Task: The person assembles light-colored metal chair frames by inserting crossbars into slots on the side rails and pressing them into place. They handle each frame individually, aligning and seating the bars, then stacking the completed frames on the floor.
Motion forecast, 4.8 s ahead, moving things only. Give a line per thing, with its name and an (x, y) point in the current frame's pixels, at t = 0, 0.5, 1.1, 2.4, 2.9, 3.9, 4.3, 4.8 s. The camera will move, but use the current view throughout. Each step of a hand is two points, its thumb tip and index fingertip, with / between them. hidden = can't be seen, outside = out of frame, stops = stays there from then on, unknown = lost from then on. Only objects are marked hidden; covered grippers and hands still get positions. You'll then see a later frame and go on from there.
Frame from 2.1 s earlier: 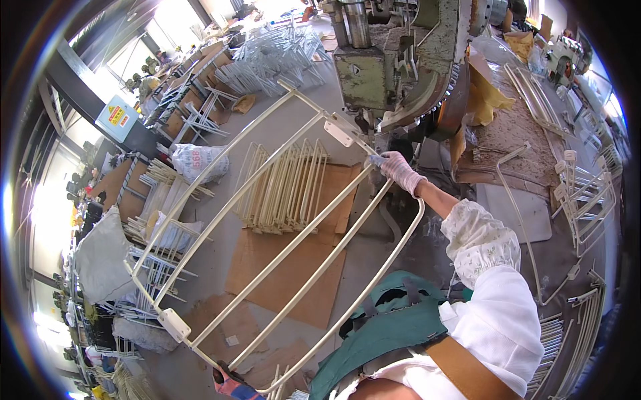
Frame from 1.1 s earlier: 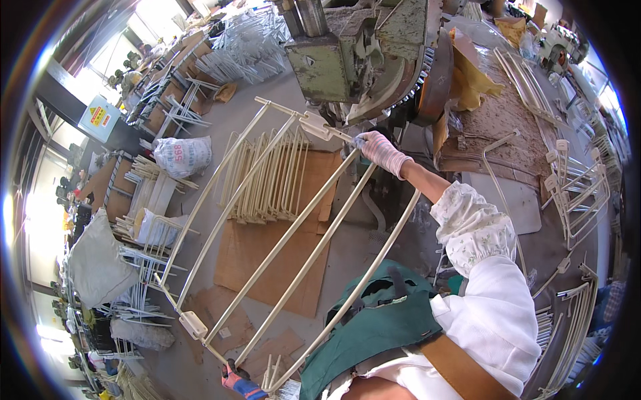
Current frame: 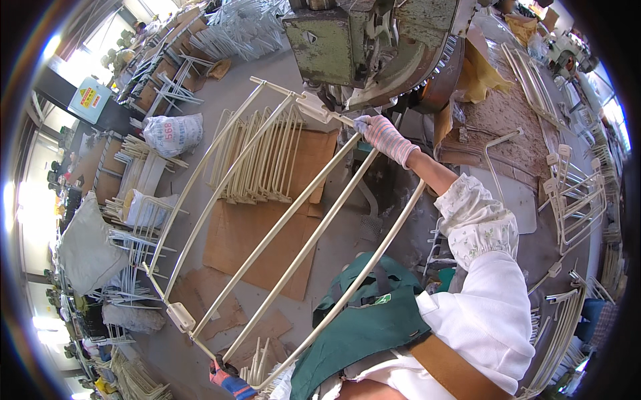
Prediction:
cream metal frame with crossbars: (272, 231) (278, 234) (294, 241) (268, 232) (261, 232) (261, 223) (250, 264) (265, 292)
left hand: (214, 357)/(215, 358) (221, 365)/(224, 366) (255, 366)/(243, 357) (202, 338)/(205, 340) (191, 325)/(193, 330) (187, 317)/(192, 323) (175, 354)/(186, 352) (180, 369)/(187, 365)
right hand: (357, 124)/(359, 130) (356, 126)/(354, 123) (355, 133)/(358, 135) (332, 130)/(327, 138) (333, 136)/(330, 143) (375, 139)/(381, 150) (359, 164)/(355, 169) (328, 139)/(330, 164)

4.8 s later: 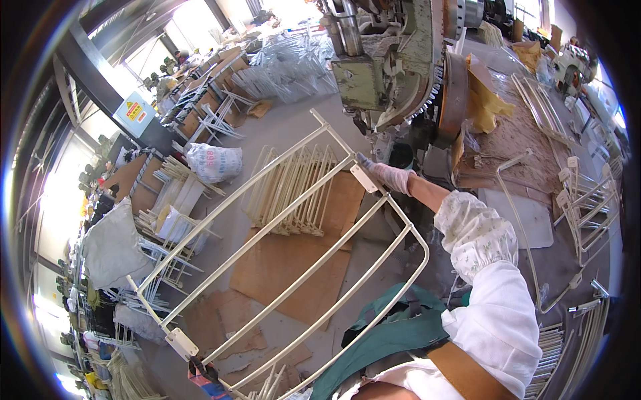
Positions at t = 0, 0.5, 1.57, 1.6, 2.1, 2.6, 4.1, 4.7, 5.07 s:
cream metal frame with crossbars: (296, 284) (316, 269) (323, 262) (322, 262) (328, 261) (334, 267) (325, 277) (323, 278) (319, 276)
left hand: (190, 358)/(198, 358) (203, 335)/(214, 340) (213, 337)/(223, 342) (213, 337)/(223, 342) (215, 341)/(224, 347) (224, 353)/(235, 361) (209, 314)/(209, 318) (208, 308)/(208, 314) (205, 302)/(203, 311)
right hand: (361, 156)/(362, 179) (377, 150)/(379, 171) (380, 149)/(377, 159) (381, 149)/(378, 159) (377, 147)/(378, 159) (377, 154)/(382, 166) (352, 154)/(351, 162) (354, 153)/(351, 167) (359, 157)/(358, 168)

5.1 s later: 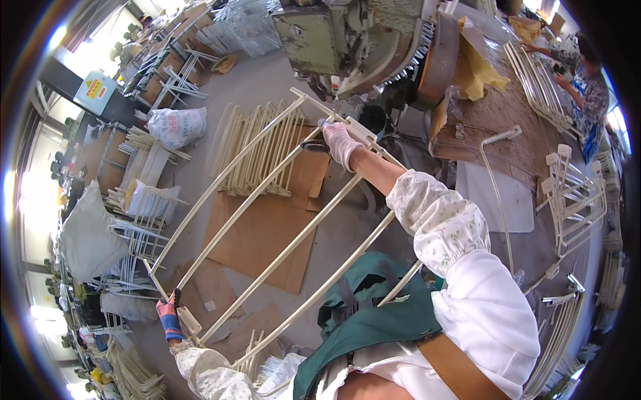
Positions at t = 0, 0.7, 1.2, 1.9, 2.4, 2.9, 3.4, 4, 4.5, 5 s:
cream metal frame with crossbars: (280, 258) (272, 228) (273, 231) (269, 262) (262, 293) (268, 284) (290, 267) (300, 262) (295, 261) (305, 261)
left hand: (173, 291)/(173, 299) (166, 261)/(167, 270) (169, 262)/(170, 271) (140, 297)/(146, 295) (116, 317)/(123, 316) (127, 295)/(120, 297) (140, 280)/(147, 290) (159, 278)/(166, 288) (152, 287)/(157, 294) (166, 279)/(161, 281)
right hand: (322, 123)/(323, 134) (347, 122)/(344, 135) (348, 125)/(346, 136) (331, 132)/(319, 144) (294, 93)/(304, 127) (316, 123)/(319, 138) (331, 121)/(336, 131) (337, 120)/(342, 127) (327, 117)/(331, 127) (339, 118)/(329, 111)

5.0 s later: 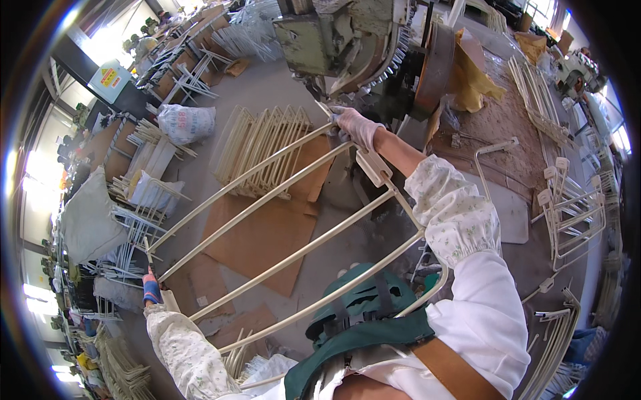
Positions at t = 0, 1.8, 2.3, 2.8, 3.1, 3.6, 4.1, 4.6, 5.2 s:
cream metal frame with crossbars: (292, 257) (294, 270) (287, 268) (286, 253) (272, 248) (263, 238) (263, 238) (264, 239) (248, 273)
left hand: (156, 266)/(151, 269) (173, 284)/(177, 287) (155, 256)/(159, 271) (156, 237)/(144, 240) (162, 219)/(152, 221) (163, 208)/(154, 211) (161, 203)/(152, 206) (157, 205)/(149, 206) (144, 214)/(129, 218)
right hand: (332, 119)/(323, 113) (309, 122)/(306, 129) (322, 138)/(321, 131) (322, 126)/(319, 129) (365, 151)/(360, 166) (360, 145)/(352, 163) (360, 148)/(353, 165) (364, 151)/(355, 167) (339, 180)/(334, 181)

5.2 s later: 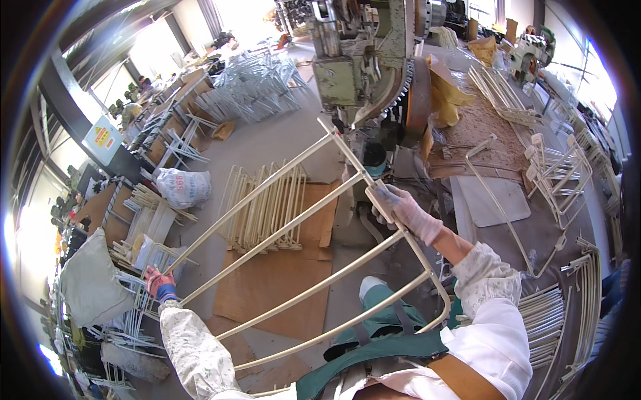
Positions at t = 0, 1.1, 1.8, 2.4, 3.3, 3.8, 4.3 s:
cream metal frame with crossbars: (312, 289) (229, 187) (287, 178) (291, 188) (312, 203) stops
cream U-shaped tube frame with brackets: (506, 218) (506, 218) (506, 218) (506, 218) (506, 218) (501, 219) (575, 164)
left hand: (171, 264)/(153, 268) (162, 229)/(156, 238) (291, 213)/(292, 212) (279, 211)/(282, 212) (281, 221)/(282, 225) (325, 262)/(325, 264) (356, 234)/(353, 232)
right hand: (380, 186)/(372, 191) (283, 207)/(281, 211) (280, 210)/(288, 204) (293, 217)/(297, 213) (423, 261)/(423, 263) (502, 230)/(506, 225) (573, 166)/(574, 163)

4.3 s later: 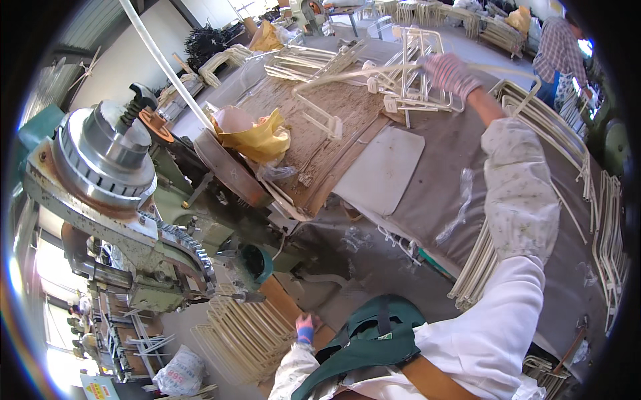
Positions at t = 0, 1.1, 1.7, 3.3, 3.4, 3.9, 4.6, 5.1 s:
cream U-shaped tube frame with brackets: (421, 66) (599, 276) hidden outside outside outside outside outside
left hand: (309, 319)/(307, 319) (310, 325)/(298, 305) (460, 314)/(499, 304) outside outside outside/(185, 398) (162, 381)/(177, 369) (208, 348)/(228, 350)

